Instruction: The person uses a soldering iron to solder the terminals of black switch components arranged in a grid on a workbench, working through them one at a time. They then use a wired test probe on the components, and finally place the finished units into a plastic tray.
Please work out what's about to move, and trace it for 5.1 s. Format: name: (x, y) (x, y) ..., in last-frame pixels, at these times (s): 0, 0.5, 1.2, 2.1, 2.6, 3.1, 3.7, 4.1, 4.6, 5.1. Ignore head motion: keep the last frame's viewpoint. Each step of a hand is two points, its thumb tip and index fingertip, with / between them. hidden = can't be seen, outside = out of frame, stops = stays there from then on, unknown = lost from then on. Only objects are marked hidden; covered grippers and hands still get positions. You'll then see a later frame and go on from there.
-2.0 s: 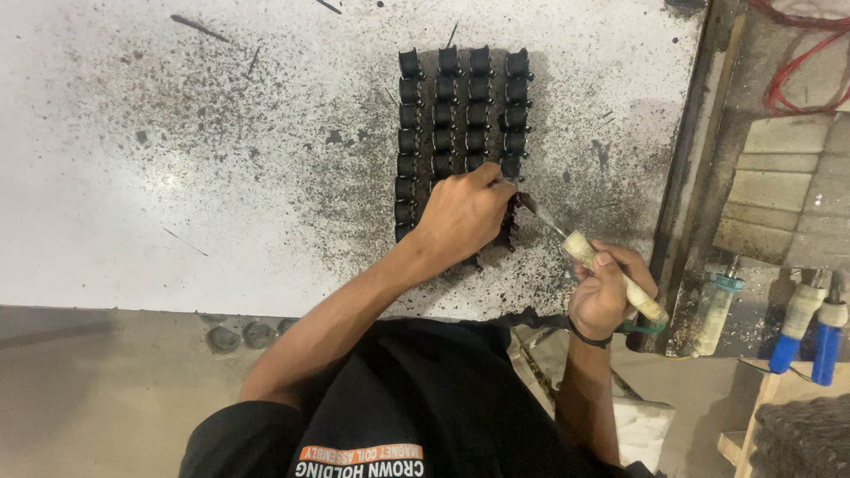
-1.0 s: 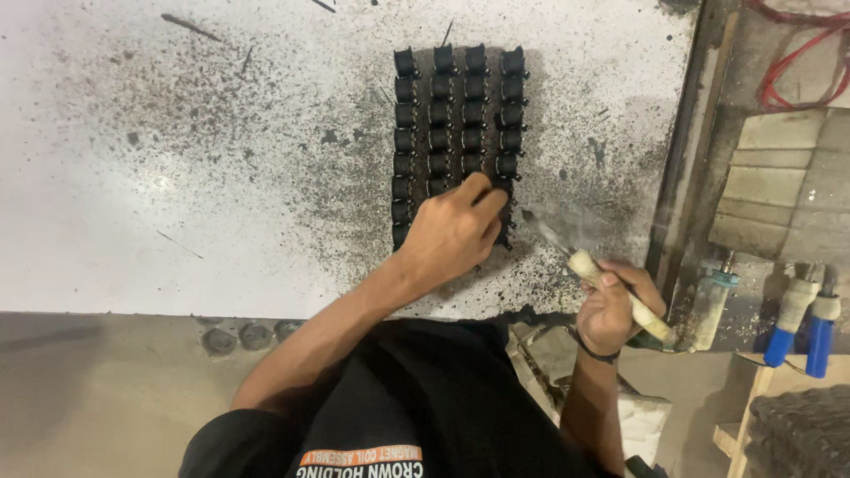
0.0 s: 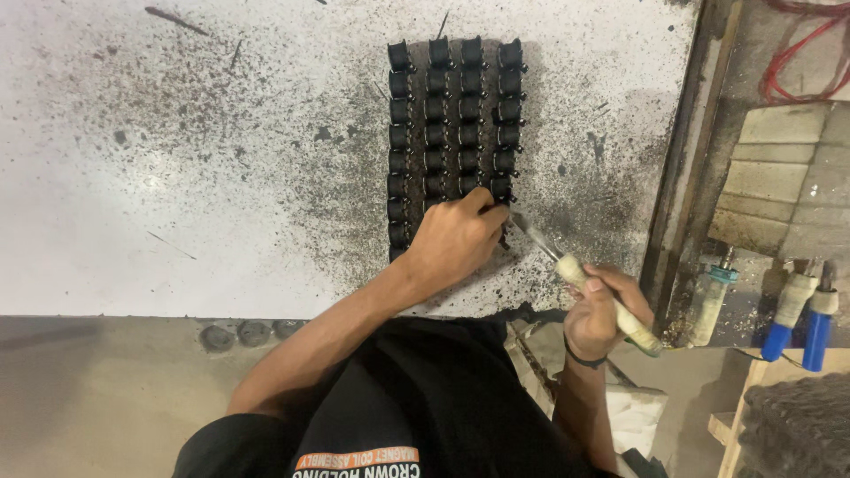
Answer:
cream-handled soldering iron: (592, 289) (596, 288) (611, 306) (583, 316) (589, 313) (746, 378) (730, 309) stops
left hand: (494, 227)/(501, 215) (491, 225)/(500, 211) (486, 235)/(488, 218) (483, 252)/(496, 230) (482, 259)/(497, 236) (438, 276)/(461, 256) (303, 214)/(302, 209) (270, 198)/(271, 181) (361, 234)/(361, 229) (570, 409)/(583, 415)
right hand: (598, 283)/(594, 272) (601, 282)/(597, 271) (622, 303)/(621, 291) (593, 309)/(592, 299) (592, 308)/(591, 296) (781, 380)/(760, 368) (753, 334)/(734, 303) outside outside (820, 379)/(833, 360)

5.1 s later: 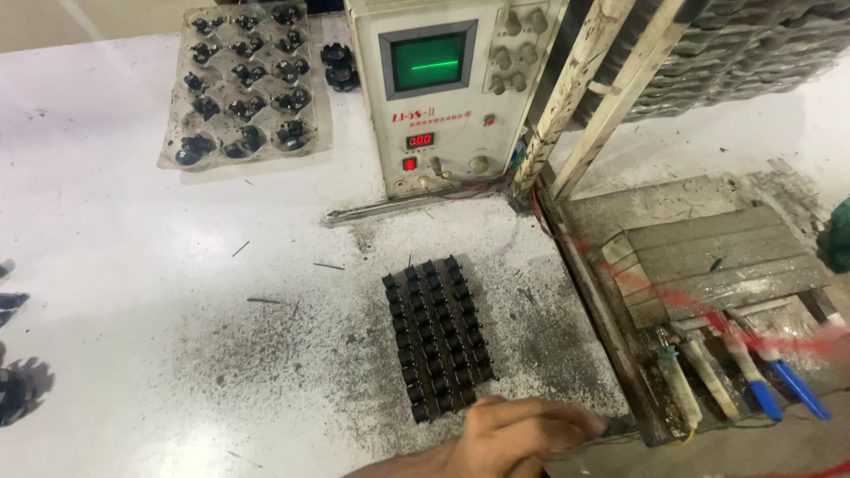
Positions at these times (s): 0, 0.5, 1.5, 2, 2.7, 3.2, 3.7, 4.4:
white two-pin test probe with red wires: hidden (768, 365) (562, 335) (543, 354) (534, 358) (528, 343) (523, 322) (517, 305)
left hand: (558, 433)/(570, 436) outside outside outside outside outside outside outside
right hand: (779, 387)/(771, 367) (798, 393)/(792, 369) (554, 341)/(552, 321) (525, 364)/(522, 354) (521, 364)/(522, 357) (515, 347)/(513, 343) (512, 325)/(512, 321) (500, 306)/(498, 301)

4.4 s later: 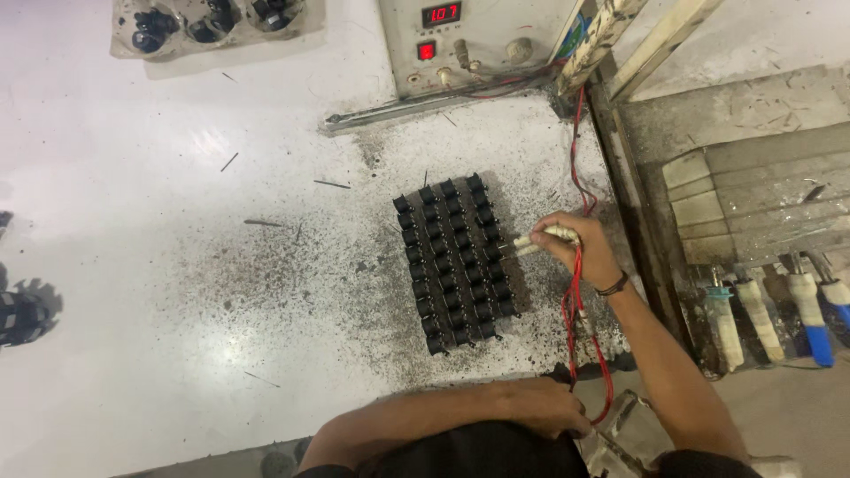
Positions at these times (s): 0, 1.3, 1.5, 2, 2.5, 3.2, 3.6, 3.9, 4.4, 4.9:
white two-pin test probe with red wires: (549, 235) (539, 175) (530, 178) (524, 162) (494, 164) (496, 181) (510, 200) (519, 215) (516, 223) (524, 240)
left hand: (559, 429)/(574, 431) (563, 430)/(579, 435) (567, 428)/(583, 431) (570, 422)/(592, 428) (573, 419)/(599, 426) (572, 421)/(594, 425) (567, 427)/(588, 427) (573, 424)/(589, 427) (569, 423)/(592, 429) (566, 426)/(595, 432)
right hand: (529, 236)/(528, 229) (519, 176)/(519, 170) (503, 175)/(504, 169) (494, 156)/(495, 150) (468, 160)/(472, 154) (479, 182)/(481, 175) (492, 200)/(494, 192) (506, 219)/(505, 212) (505, 229)/(507, 222) (512, 248)/(512, 240)

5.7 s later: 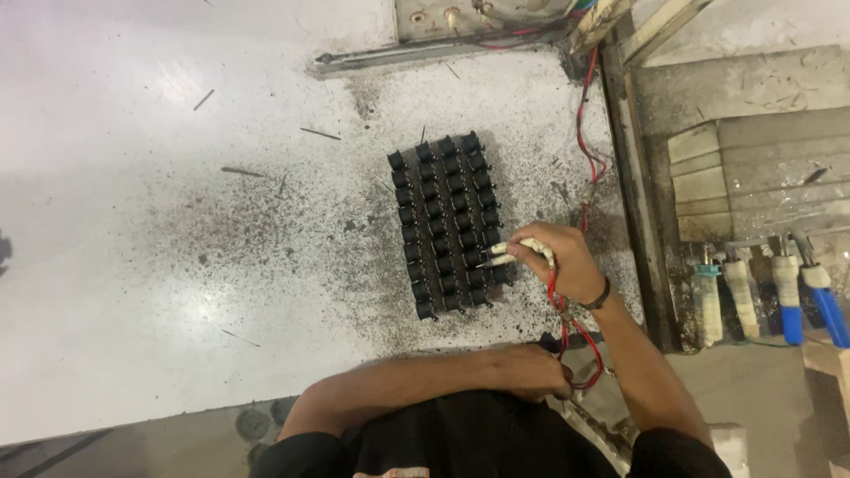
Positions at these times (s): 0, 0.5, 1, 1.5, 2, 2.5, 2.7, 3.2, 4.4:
white two-pin test probe with red wires: (523, 246) (537, 267) (539, 290) (514, 298) (505, 270) (506, 252) (497, 251) (490, 229) (482, 189)
right hand: (513, 251)/(513, 241) (525, 273)/(526, 263) (526, 296)/(528, 284) (501, 304)/(502, 293) (492, 278)/(494, 266) (493, 260)/(495, 248) (481, 257)/(484, 246) (475, 233)/(476, 225) (474, 194)/(474, 184)

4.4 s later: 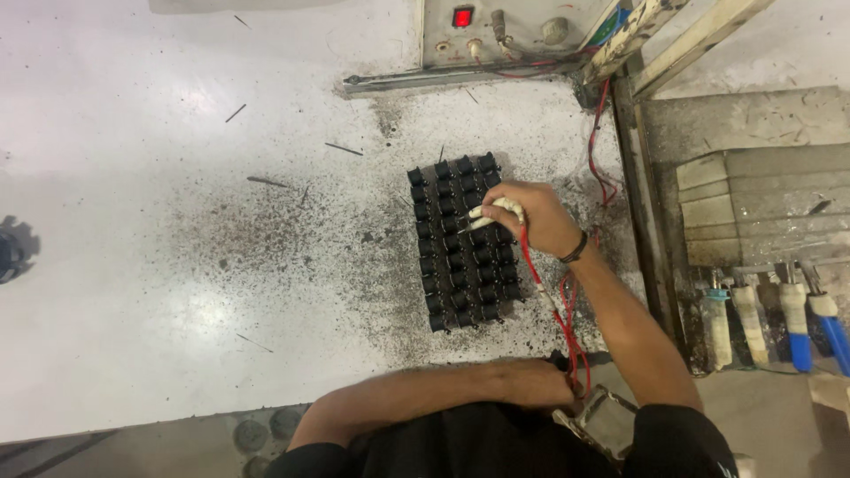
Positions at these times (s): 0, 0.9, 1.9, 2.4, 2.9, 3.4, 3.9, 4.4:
white two-pin test probe with red wires: (495, 207) (486, 173) (466, 151) (474, 169) (473, 186) (472, 197) (470, 212) (473, 234)
left hand: (556, 413)/(571, 414) (560, 409)/(584, 417) (566, 412)/(588, 411) (567, 411)/(584, 411) (566, 413)/(583, 411) (564, 415)/(584, 411) (567, 416)/(581, 414) (566, 412)/(577, 409)
right hand: (488, 212)/(488, 203) (468, 172)/(472, 164) (450, 152)/(454, 144) (456, 170)/(460, 162) (459, 189)/(463, 180) (463, 200)/(467, 192) (456, 213)/(461, 207) (462, 236)/(465, 230)

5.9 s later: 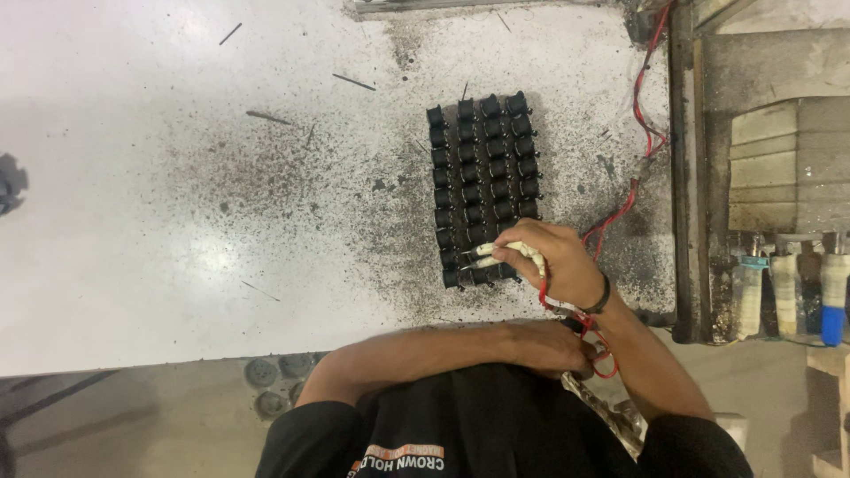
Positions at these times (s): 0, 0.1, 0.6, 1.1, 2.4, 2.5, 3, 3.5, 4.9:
white two-pin test probe with red wires: (509, 250) (504, 252) (512, 267) (499, 270) (505, 268) (498, 272) (566, 240) hidden hidden
left hand: (560, 374)/(574, 374) (559, 375)/(576, 375) (562, 372)/(578, 373) (559, 368)/(588, 375) (557, 371)/(573, 367) (563, 372)/(580, 375) (561, 371)/(587, 374) (583, 338)/(604, 344) (301, 286)/(315, 277)
right hand: (494, 255)/(498, 243) (490, 259)/(493, 247) (499, 274)/(499, 264) (486, 278)/(487, 265) (493, 273)/(494, 264) (488, 276)/(486, 267) (574, 244)/(557, 233) unknown

